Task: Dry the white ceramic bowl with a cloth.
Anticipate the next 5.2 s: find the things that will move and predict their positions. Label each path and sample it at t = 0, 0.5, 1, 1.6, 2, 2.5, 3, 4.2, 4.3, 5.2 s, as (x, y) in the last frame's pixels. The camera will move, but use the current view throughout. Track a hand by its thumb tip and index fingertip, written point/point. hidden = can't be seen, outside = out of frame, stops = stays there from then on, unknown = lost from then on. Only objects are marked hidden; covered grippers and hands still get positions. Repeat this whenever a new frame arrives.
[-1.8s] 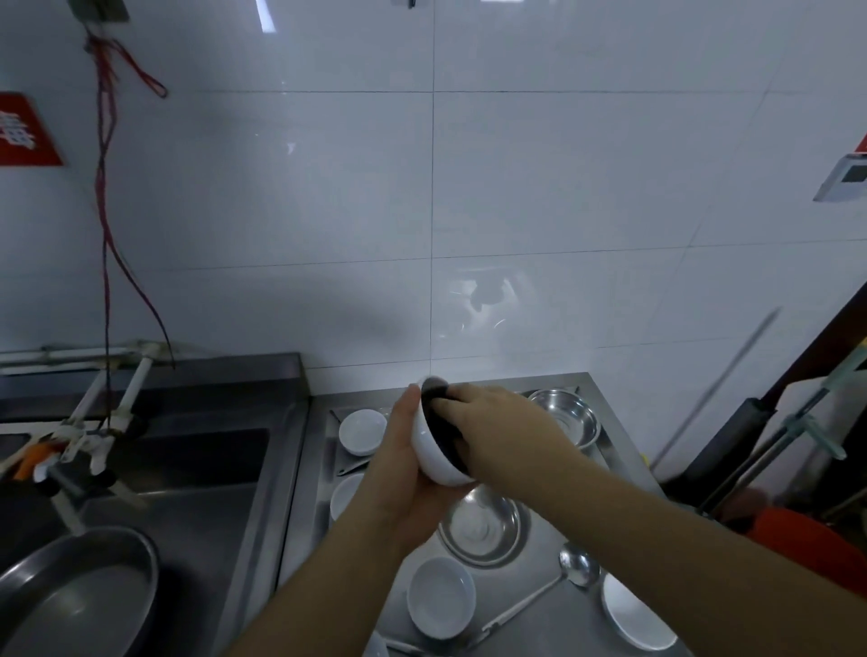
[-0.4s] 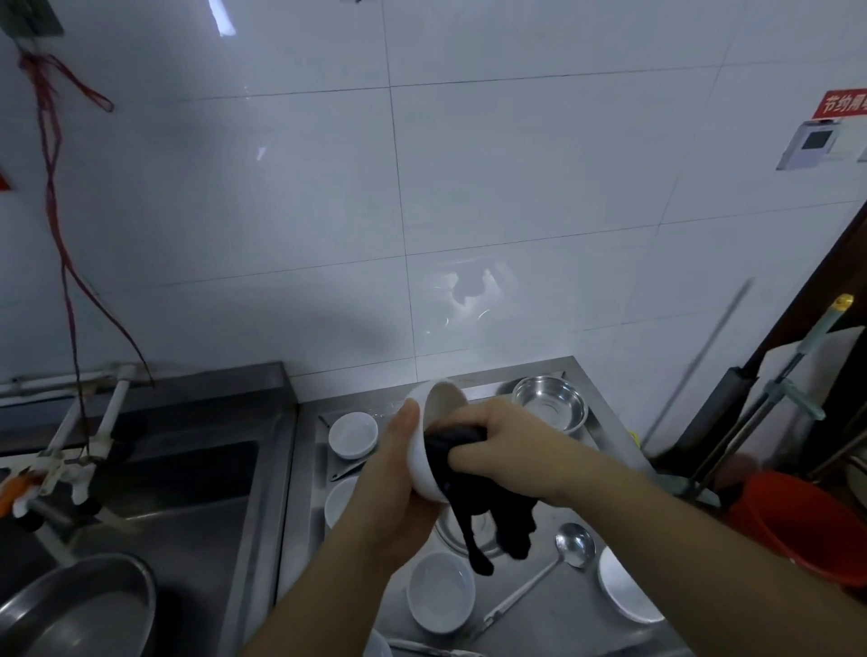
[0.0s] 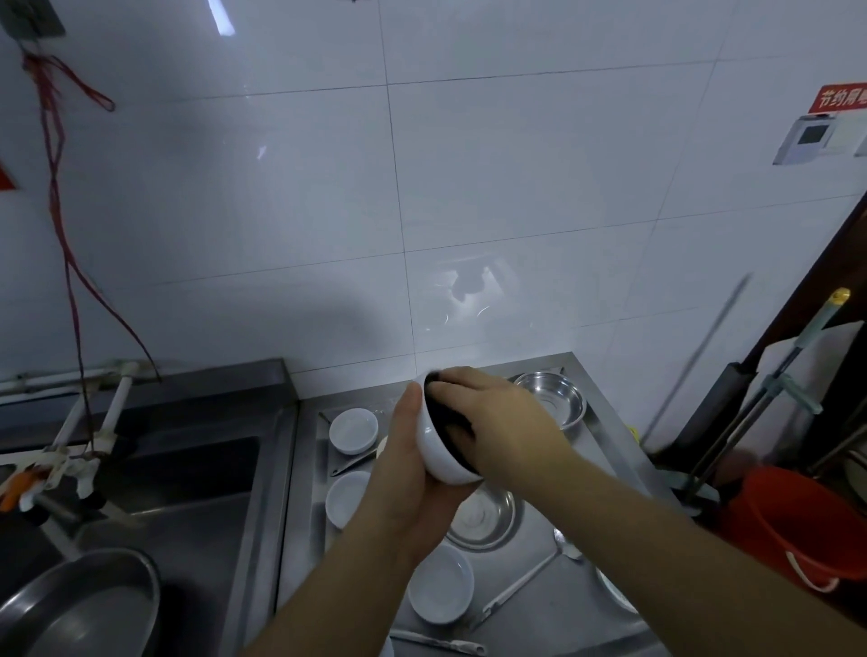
white ceramic bowl: (444, 433) (438, 431) (454, 391) (411, 404) (438, 435) (460, 439) (469, 443) (483, 397) (478, 399) (463, 405)
dark cloth: (444, 413) (488, 452) (488, 443) (501, 473) (442, 418) (497, 403) (509, 429) (512, 441) stops
left hand: (424, 386)/(461, 388) (458, 411)/(437, 371) (405, 401)/(425, 418) (380, 389)/(397, 382) (448, 436)/(461, 412) (434, 435)/(456, 417) (439, 409)/(464, 402) (475, 414)/(476, 383) (457, 386)/(467, 370) (485, 443)/(476, 457)
right hand: (445, 418)/(419, 387) (462, 390)/(436, 417) (481, 351)/(452, 370) (476, 416)/(479, 415) (428, 428)/(423, 394) (493, 360)/(478, 357) (489, 372)/(469, 388) (510, 379)/(492, 387) (508, 375)/(492, 379) (475, 391)/(484, 391)

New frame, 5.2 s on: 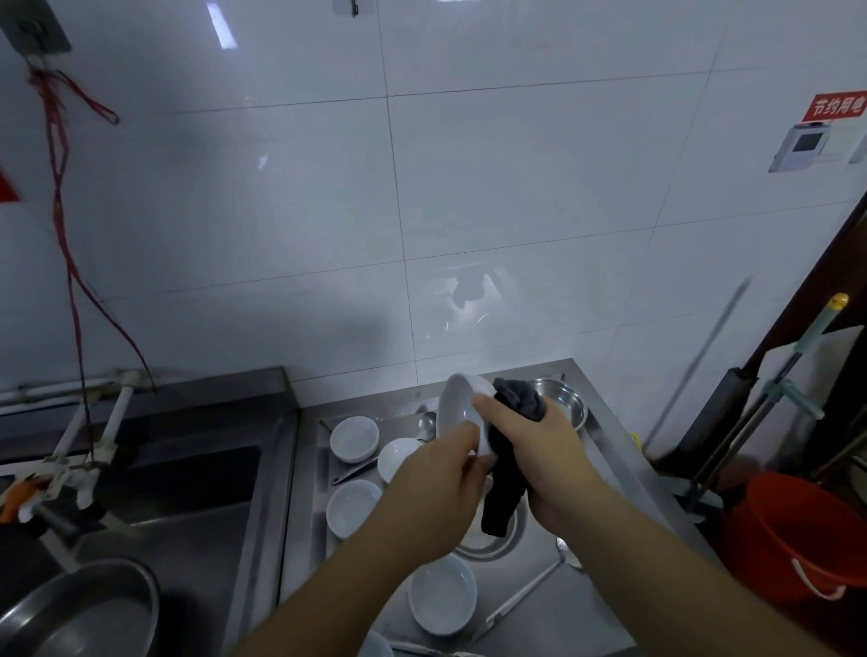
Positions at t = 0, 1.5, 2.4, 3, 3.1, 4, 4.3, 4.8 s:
white ceramic bowl: (465, 413) (603, 441) (586, 458) stops
white ceramic bowl: (629, 593) (629, 593) (629, 593) (629, 593) (629, 593) (624, 568) (572, 509) (480, 404)
dark cloth: (512, 444) (663, 454) (624, 457) (642, 473) (650, 486) (668, 521) (640, 465) (499, 392)
left hand: (487, 451)/(478, 465) (565, 447)/(561, 437) (556, 476)/(559, 465) (571, 494)/(569, 491) (580, 526)/(580, 529) (606, 568)/(609, 561) (560, 514)/(557, 512) (484, 394)/(485, 401)
right hand: (476, 399)/(485, 399) (637, 445)/(643, 429) (614, 463)/(623, 452) (635, 476)/(646, 476) (644, 490)/(656, 488) (654, 529)/(663, 516) (624, 436)/(630, 442) (493, 411)/(486, 372)

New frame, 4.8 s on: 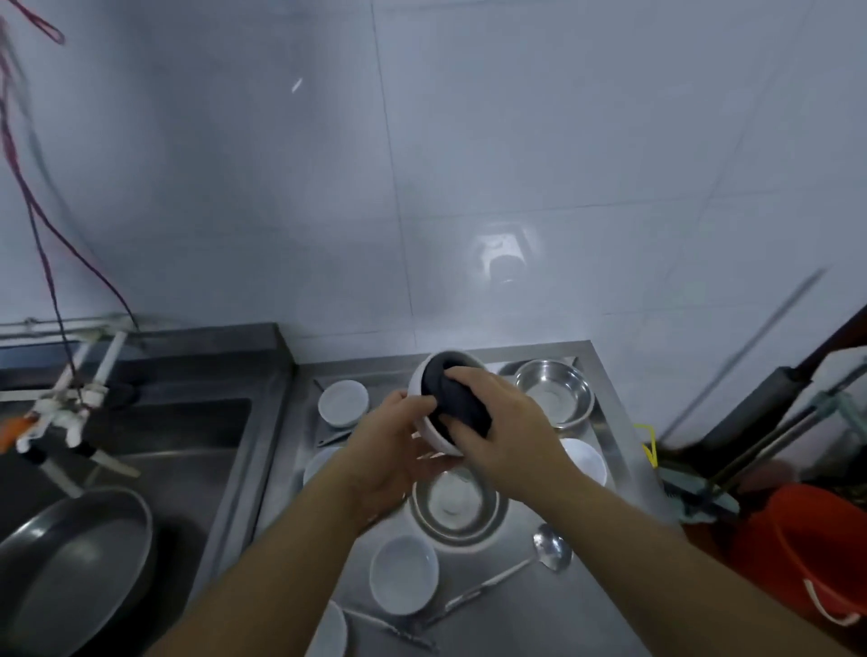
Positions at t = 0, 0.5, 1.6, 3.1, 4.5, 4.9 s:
white ceramic bowl: (444, 402) (355, 426) (314, 427) (379, 427) (385, 443) (400, 428)
dark cloth: (458, 397) (375, 428) (354, 440) (430, 484) (377, 408) (434, 388)
left hand: (439, 399)/(450, 400) (331, 384)/(399, 391) (303, 417)/(394, 405) (386, 464)/(385, 370) (385, 443)/(411, 417) (359, 428)/(396, 404)
right hand: (447, 419)/(446, 372) (387, 436)/(339, 389) (351, 393)/(319, 403) (381, 385)/(361, 409) (366, 415)/(358, 373) (430, 334)/(421, 332)

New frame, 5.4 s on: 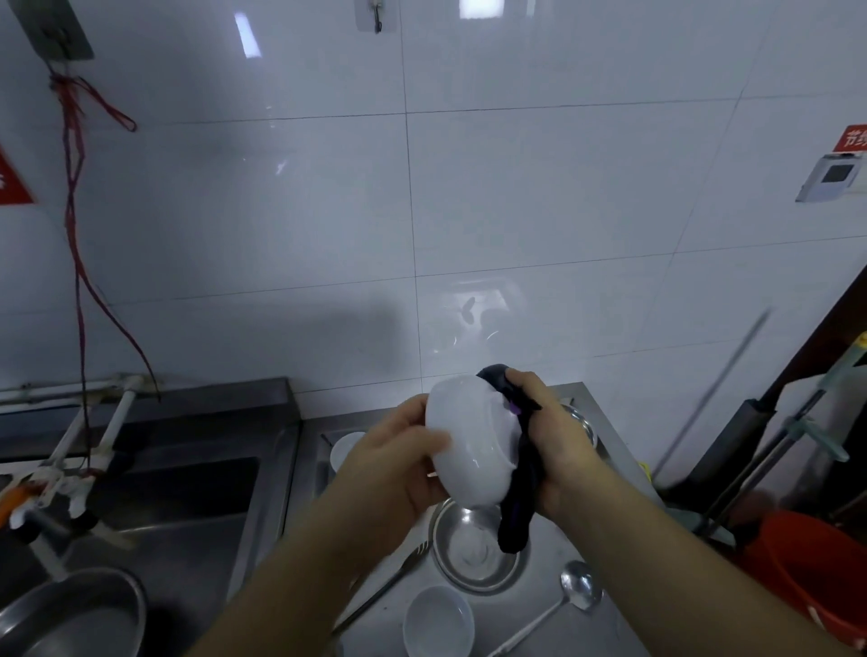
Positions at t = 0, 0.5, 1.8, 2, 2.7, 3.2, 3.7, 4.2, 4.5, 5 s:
white ceramic bowl: (471, 442) (484, 421) (463, 412) (473, 420) (550, 469) (607, 513) (602, 494) (595, 493) stops
dark cloth: (518, 454) (510, 460) (501, 469) (517, 471) (600, 521) (660, 517) (642, 487) (629, 486) (636, 482) (579, 493)
left hand: (451, 438)/(472, 400) (482, 454)/(494, 416) (487, 458)/(508, 427) (490, 470)/(508, 442) (500, 455)/(513, 449) (573, 496)/(574, 494) (569, 488)/(573, 484) (567, 487)/(576, 480) (566, 484)/(564, 483) (512, 527)/(512, 529)
right hand: (500, 373)/(474, 395) (504, 384)/(478, 402) (487, 382)/(478, 394) (492, 405)/(487, 405) (586, 450)/(572, 457) (636, 507)/(645, 496) (630, 491)/(636, 480) (623, 490)/(632, 485) (626, 483)/(639, 482) (575, 507)/(577, 483)

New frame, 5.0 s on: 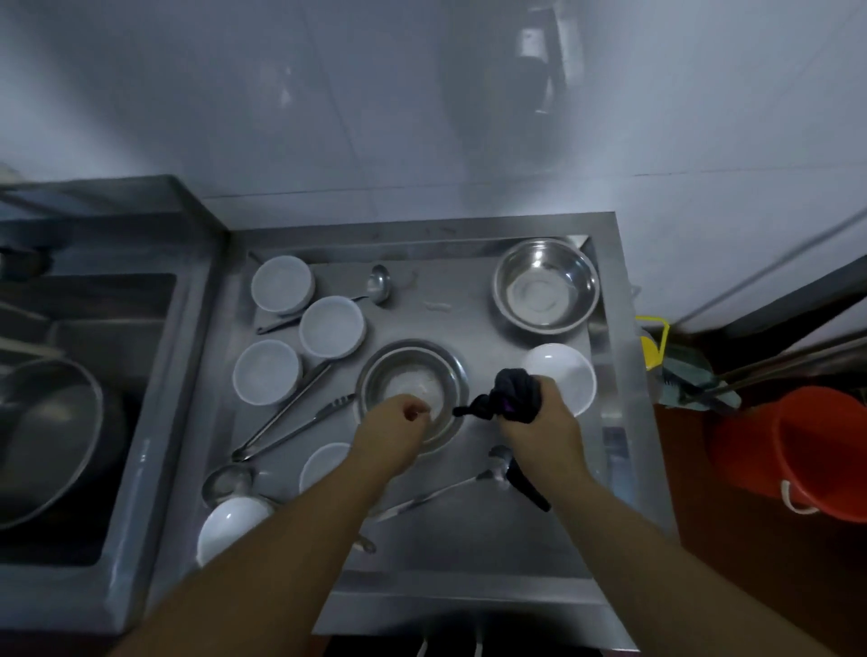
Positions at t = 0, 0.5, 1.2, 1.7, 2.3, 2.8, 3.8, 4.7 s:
white ceramic bowl: (328, 469) (339, 483) (336, 463) (230, 390) outside outside outside outside
dark cloth: (512, 400) (382, 479) (350, 490) (178, 395) outside outside outside outside
left hand: (424, 414)/(429, 411) (294, 490)/(295, 481) (303, 475)/(308, 470) (200, 409)/(235, 401) outside/(38, 326) outside outside/(32, 338) outside
right hand: (503, 413)/(511, 390) (377, 495)/(381, 480) (338, 485)/(356, 468) (184, 412)/(188, 366) outside outside outside outside

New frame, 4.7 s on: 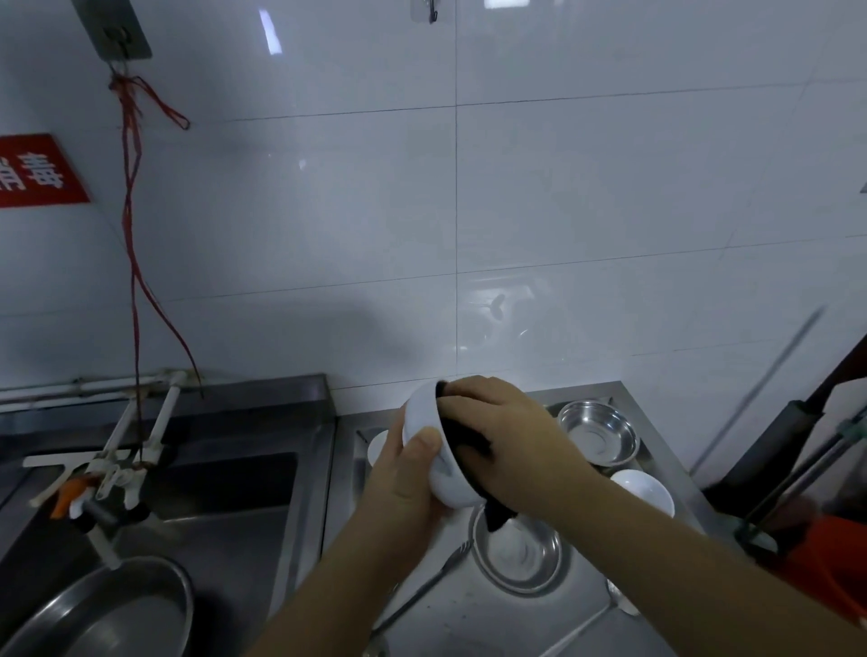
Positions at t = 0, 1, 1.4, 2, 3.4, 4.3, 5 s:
white ceramic bowl: (439, 444) (447, 427) (437, 419) (443, 444) (468, 413) (461, 415) (462, 424)
dark cloth: (466, 440) (488, 479) (482, 490) (446, 410) (487, 483) (489, 464) (515, 444)
left hand: (452, 426)/(447, 404) (420, 430)/(410, 407) (391, 430)/(418, 419) (451, 446)/(460, 415) (469, 438)/(486, 403) (466, 429)/(477, 425) (498, 466)/(510, 456)
right hand: (451, 438)/(425, 411) (475, 390)/(448, 401) (482, 408)/(461, 421) (439, 450)/(427, 414) (501, 401)/(462, 412) (500, 411)/(483, 403) (466, 413)/(494, 393)

